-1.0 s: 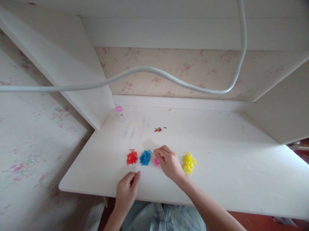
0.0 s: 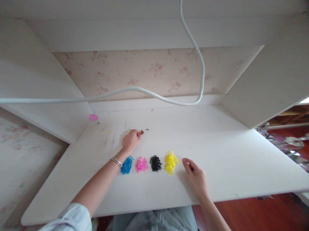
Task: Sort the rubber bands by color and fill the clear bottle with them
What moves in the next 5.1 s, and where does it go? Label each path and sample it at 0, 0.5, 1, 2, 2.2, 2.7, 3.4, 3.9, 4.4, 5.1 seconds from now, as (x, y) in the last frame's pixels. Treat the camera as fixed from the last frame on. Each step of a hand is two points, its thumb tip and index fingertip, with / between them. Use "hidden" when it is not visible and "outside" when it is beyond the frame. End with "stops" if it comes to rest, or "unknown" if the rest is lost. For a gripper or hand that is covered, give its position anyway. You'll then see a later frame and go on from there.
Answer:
red rubber band: (138, 135) (138, 134) (137, 134) (134, 135) (130, 137) hidden hidden hidden hidden hidden
red rubber band: hidden hidden hidden hidden (141, 133) (141, 133) (141, 133) (140, 133) (144, 131) (108, 162)
left hand: (139, 134)/(138, 135) (138, 134)/(138, 135) (136, 134)/(137, 135) (134, 134)/(136, 134) (128, 139)/(128, 134) (104, 171)/(107, 163) (97, 188)/(96, 185) (99, 187)/(97, 184) stops
right hand: (184, 161)/(182, 161) (184, 161)/(182, 161) (184, 161)/(182, 161) (184, 162)/(181, 162) (183, 162)/(181, 162) (182, 164)/(180, 163) (148, 142)/(148, 141) (141, 133)/(141, 133) (144, 130)/(144, 132) (108, 164)/(110, 168)

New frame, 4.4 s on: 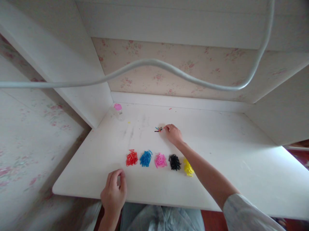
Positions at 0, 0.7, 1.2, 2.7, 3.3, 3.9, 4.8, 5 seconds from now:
red rubber band: (165, 128) (132, 152) hidden hidden hidden hidden hidden hidden
black rubber band: (156, 132) (156, 132) (156, 132) (174, 149) hidden hidden hidden hidden
black rubber band: (165, 127) (165, 127) (165, 127) (165, 127) (167, 128) (177, 156) hidden hidden
left hand: (123, 174)/(121, 171) (122, 174)/(122, 172) (123, 174)/(123, 172) (125, 175)/(124, 172) (124, 174)/(124, 172) (126, 174)/(125, 171) (163, 128)/(163, 127) (163, 129)/(163, 130)
right hand: (166, 127)/(164, 129) (134, 155)/(133, 158) (161, 135)/(160, 133) (178, 149)/(174, 149) (169, 128)/(167, 129) (181, 158)/(177, 160) (208, 165)/(202, 164) (209, 165)/(202, 164)

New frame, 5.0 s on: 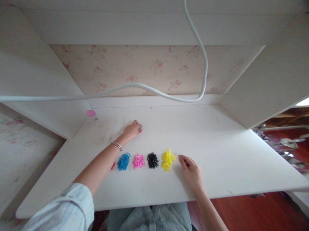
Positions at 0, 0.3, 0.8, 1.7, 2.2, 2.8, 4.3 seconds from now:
black rubber band: (141, 126) (141, 127) (152, 152) hidden hidden hidden hidden
left hand: (141, 129)/(141, 130) (140, 126)/(141, 128) (151, 150)/(151, 153) (140, 130)/(141, 130) (140, 129)/(140, 129) (144, 131)/(144, 132) (98, 182)/(101, 180)
right hand: (180, 158)/(177, 158) (180, 157)/(177, 158) (179, 158)/(176, 159) (179, 159)/(176, 159) (180, 158)/(176, 159) (180, 159)/(177, 160) (142, 134)/(140, 133)

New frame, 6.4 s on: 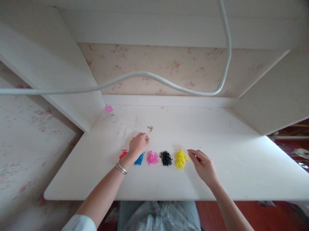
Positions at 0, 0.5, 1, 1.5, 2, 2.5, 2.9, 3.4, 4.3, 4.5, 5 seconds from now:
left hand: (147, 138)/(147, 139) (148, 132)/(148, 133) (149, 133)/(149, 134) (147, 155)/(147, 158) (143, 154)/(144, 156) (113, 172)/(113, 171) (115, 172)/(114, 171) (116, 173)/(115, 171) (142, 146)/(143, 147) (147, 136)/(148, 136) (149, 129)/(148, 131)
right hand: (190, 154)/(187, 153) (202, 167)/(199, 165) (203, 168)/(199, 166) (202, 169)/(199, 167) (206, 165)/(203, 163) (159, 138)/(157, 138) (153, 131)/(152, 133) (159, 132)/(158, 136) (191, 159)/(186, 159) (198, 163)/(194, 163) (199, 164)/(193, 164)

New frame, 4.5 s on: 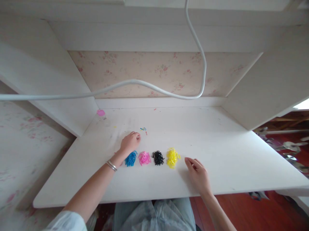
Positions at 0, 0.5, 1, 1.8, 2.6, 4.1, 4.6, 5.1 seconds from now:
blue rubber band: (141, 129) (141, 129) (141, 129) (141, 129) (141, 129) (141, 129) (143, 130) (139, 143)
left hand: (139, 137)/(140, 137) (141, 130)/(141, 132) (142, 129)/(141, 131) (171, 147)/(170, 150) (115, 175)/(117, 174) (125, 147)/(128, 148) (142, 129)/(142, 130) (136, 142)/(136, 144)
right hand: (186, 160)/(184, 161) (187, 160)/(184, 162) (188, 161)/(183, 162) (188, 162)/(183, 163) (150, 131)/(147, 131) (160, 153)/(157, 151) (182, 167)/(179, 164) (180, 168)/(177, 165)

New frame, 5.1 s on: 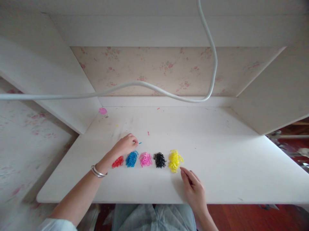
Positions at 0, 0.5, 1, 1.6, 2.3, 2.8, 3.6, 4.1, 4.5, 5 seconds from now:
red rubber band: (148, 133) (148, 133) (150, 133) (121, 150) hidden hidden hidden hidden hidden hidden
red rubber band: (158, 108) (158, 108) (158, 108) (158, 108) (158, 108) (152, 111) (140, 117) (112, 156) hidden hidden
left hand: (137, 143)/(137, 144) (138, 145)/(139, 147) (148, 134)/(148, 135) (118, 152)/(119, 154) (101, 172)/(102, 170) (103, 171)/(105, 170) (104, 172)/(105, 169) (103, 174)/(106, 170) (101, 147)/(102, 144) (112, 118)/(99, 116)
right hand: (182, 173)/(179, 169) (183, 174)/(178, 170) (183, 175)/(179, 170) (183, 162)/(180, 159) (154, 115)/(156, 112) (155, 112)/(157, 110) (141, 119)/(140, 118) (115, 156)/(114, 158) (130, 164)/(126, 165) (174, 185)/(174, 182)

